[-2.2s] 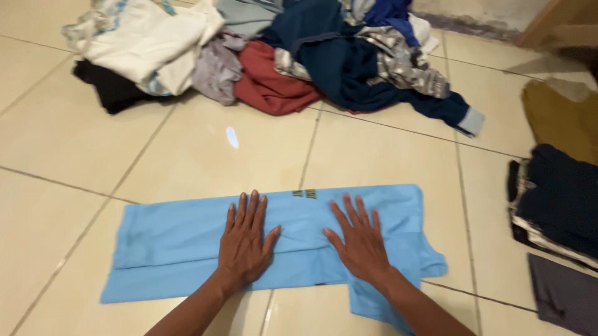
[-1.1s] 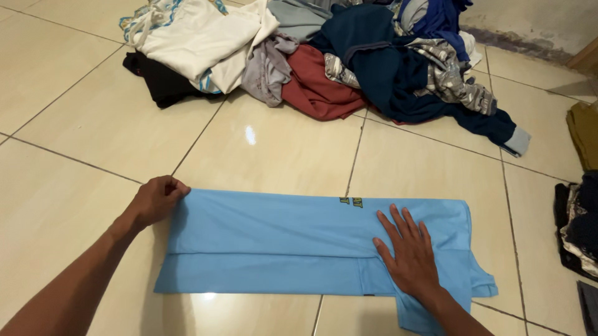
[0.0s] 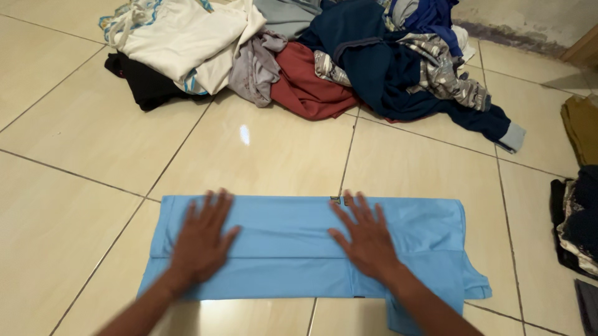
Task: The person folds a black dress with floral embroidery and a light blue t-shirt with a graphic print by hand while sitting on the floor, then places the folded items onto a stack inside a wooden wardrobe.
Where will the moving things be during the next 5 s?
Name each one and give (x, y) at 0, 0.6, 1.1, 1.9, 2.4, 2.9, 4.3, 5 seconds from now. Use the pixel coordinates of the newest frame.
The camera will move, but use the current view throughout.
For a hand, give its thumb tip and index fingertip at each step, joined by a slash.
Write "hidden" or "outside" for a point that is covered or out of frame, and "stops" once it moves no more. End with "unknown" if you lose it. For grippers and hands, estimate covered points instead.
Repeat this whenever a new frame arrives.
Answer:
light blue t-shirt with number 4 print: (308, 248) (304, 245) (317, 253) (310, 243) (297, 242) (306, 243) (311, 248) (381, 238)
left hand: (238, 230)/(229, 195) (201, 221)/(189, 185) outside/(389, 307) (383, 229)/(374, 232) (343, 207)/(337, 203) (399, 248)/(389, 212) (188, 228)/(166, 239) (446, 222)/(428, 183)
right hand: (333, 232)/(335, 202) (408, 222)/(416, 196) (456, 293)/(476, 314) (432, 245)/(429, 218) (423, 206)/(424, 199) (393, 225)/(401, 200) (323, 255)/(346, 220) (461, 193)/(410, 194)

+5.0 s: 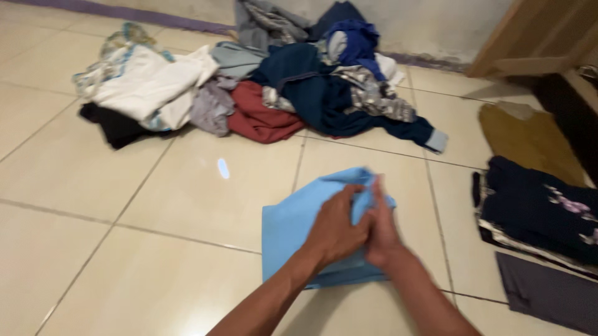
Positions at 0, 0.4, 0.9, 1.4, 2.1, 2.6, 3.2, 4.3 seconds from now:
light blue t-shirt with number 4 print: (318, 233) (335, 238) (339, 240) (334, 243) (338, 238) (341, 240) (340, 239) (357, 211)
left hand: (359, 210)/(345, 183) (328, 250)/(317, 216) (324, 252)/(310, 219) (278, 207)/(275, 206) (329, 245)/(315, 211) (329, 244)/(309, 210) (325, 240)/(313, 210) (364, 233)/(346, 199)
right hand: (373, 187)/(342, 195) (383, 229)/(377, 226) (386, 223)/(397, 221) (390, 236)/(404, 226) (334, 232)/(329, 212) (372, 205)/(376, 193) (348, 216)/(352, 197) (366, 204)/(377, 187)

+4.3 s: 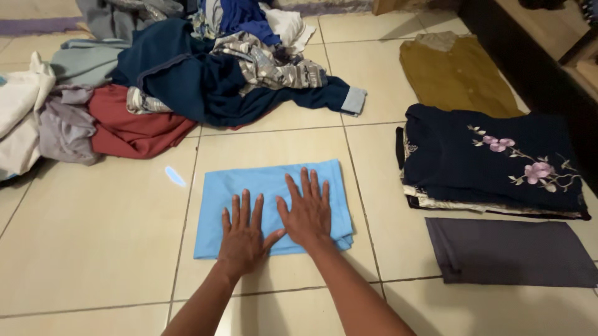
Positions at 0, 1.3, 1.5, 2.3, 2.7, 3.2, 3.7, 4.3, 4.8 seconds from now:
light blue t-shirt with number 4 print: (271, 209) (277, 179) (273, 177) (268, 185) (280, 188) (299, 187) (286, 182) (299, 128) (316, 130)
left hand: (284, 232)/(258, 197) (283, 221)/(277, 176) (264, 219)/(264, 198) (244, 222)/(247, 207) (243, 188)/(225, 186) (264, 174)/(269, 178) (242, 153)/(256, 140) (243, 142)/(284, 153) (247, 121)/(277, 130)
right hand: (278, 199)/(290, 174) (300, 226)/(306, 198) (312, 228)/(310, 218) (312, 235)/(310, 216) (283, 238)/(307, 203) (224, 192)/(266, 152) (273, 153)/(275, 149) (345, 69)/(337, 72) (405, 104)/(398, 88)

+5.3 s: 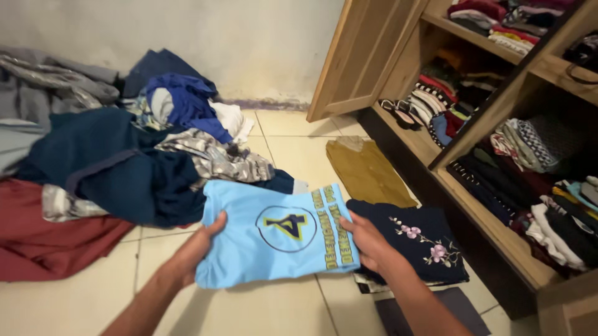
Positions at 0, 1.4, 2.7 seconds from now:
light blue t-shirt with number 4 print: (277, 233) (377, 150) (384, 165)
left hand: (226, 215)/(244, 224) (361, 116)/(353, 124) (393, 162)/(388, 150)
right hand: (342, 219)/(333, 213) (420, 176)/(416, 172) (388, 173)/(401, 165)

